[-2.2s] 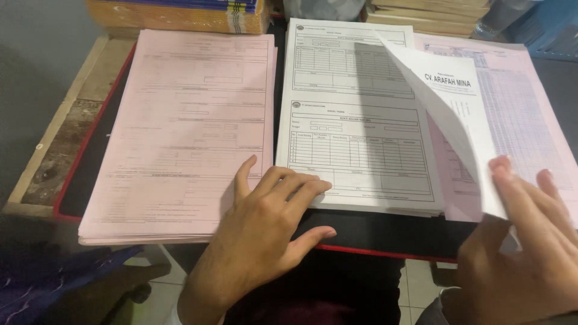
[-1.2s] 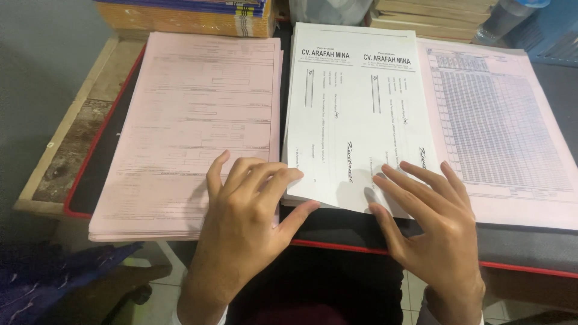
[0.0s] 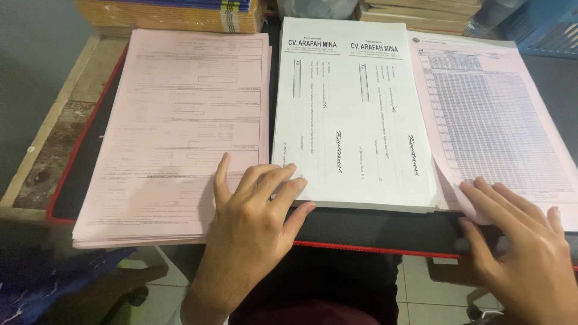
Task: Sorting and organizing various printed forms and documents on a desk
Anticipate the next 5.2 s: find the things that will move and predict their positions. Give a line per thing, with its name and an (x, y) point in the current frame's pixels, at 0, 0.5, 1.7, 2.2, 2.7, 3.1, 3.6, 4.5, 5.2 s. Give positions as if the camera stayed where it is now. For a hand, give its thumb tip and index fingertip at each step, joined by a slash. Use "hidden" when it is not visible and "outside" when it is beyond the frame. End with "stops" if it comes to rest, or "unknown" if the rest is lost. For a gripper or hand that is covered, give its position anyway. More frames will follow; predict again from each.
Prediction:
pink sheet with dense grid table: (488, 119) (501, 125) (214, 143) (215, 138) (214, 137) (207, 137) (158, 144) stops
white form with two tables and logos: hidden (456, 130) (456, 130) (456, 130) (456, 130) (456, 130) (456, 130) (456, 130) (478, 124)
left hand: (311, 206)/(301, 187) (325, 215)/(325, 176) (197, 243)/(154, 203) (188, 231)/(156, 186) (175, 239)/(158, 191) (161, 234)/(155, 194) (162, 230)/(149, 200) (328, 231)/(318, 206) (310, 226)/(304, 201)
right hand: (464, 225)/(463, 185) (513, 187)/(517, 187) (301, 202)/(284, 208) (286, 207)/(267, 206) (263, 233)/(255, 220) (257, 235)/(250, 222) (274, 232)/(264, 223) unknown

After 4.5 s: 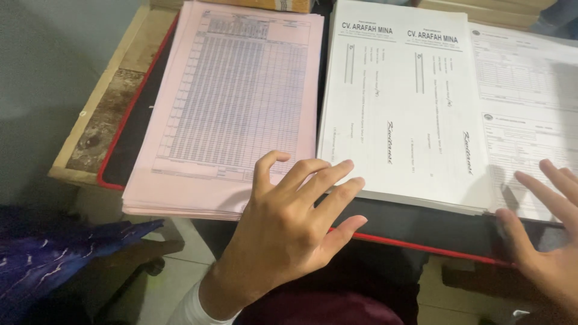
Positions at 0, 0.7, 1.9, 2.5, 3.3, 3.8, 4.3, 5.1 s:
white form with two tables and logos: (537, 117) (541, 120) (382, 102) (386, 97) (380, 95) (385, 95) stops
left hand: (360, 212)/(355, 184) (341, 206)/(339, 180) (329, 197)/(326, 167) (333, 206)/(320, 149) (330, 198)/(321, 153) (335, 202)/(321, 154) (336, 207)/(322, 153) (339, 211)/(322, 155)

